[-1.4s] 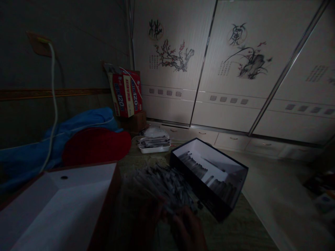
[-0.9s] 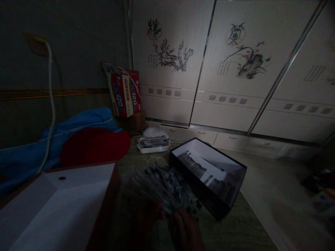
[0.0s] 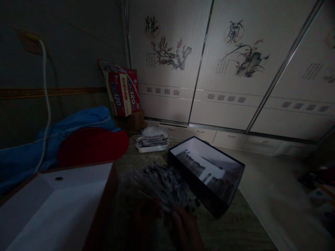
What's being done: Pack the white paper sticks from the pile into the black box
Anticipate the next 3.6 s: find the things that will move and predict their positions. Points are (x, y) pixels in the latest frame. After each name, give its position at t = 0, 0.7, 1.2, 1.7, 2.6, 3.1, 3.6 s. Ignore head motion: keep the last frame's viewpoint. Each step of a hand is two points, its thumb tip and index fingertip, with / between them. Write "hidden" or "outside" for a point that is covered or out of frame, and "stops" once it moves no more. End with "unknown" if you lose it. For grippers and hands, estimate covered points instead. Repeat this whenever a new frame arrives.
white paper stick: (163, 206) (164, 207) (164, 207) (192, 194) (205, 161) hidden hidden
long clear plastic sleeve: hidden hidden hidden hidden hidden (196, 175) (187, 189)
left hand: (158, 199)/(158, 206) (155, 197)/(156, 203) (154, 198)/(156, 206) (143, 193)/(143, 191) (153, 199)/(150, 192) (150, 202)/(150, 192) unknown
right hand: (172, 213)/(167, 220) (173, 211)/(169, 216) (171, 210)/(167, 217) (193, 192)/(191, 199) (208, 170)/(206, 170) (195, 175)/(197, 174) (188, 187)/(189, 188)

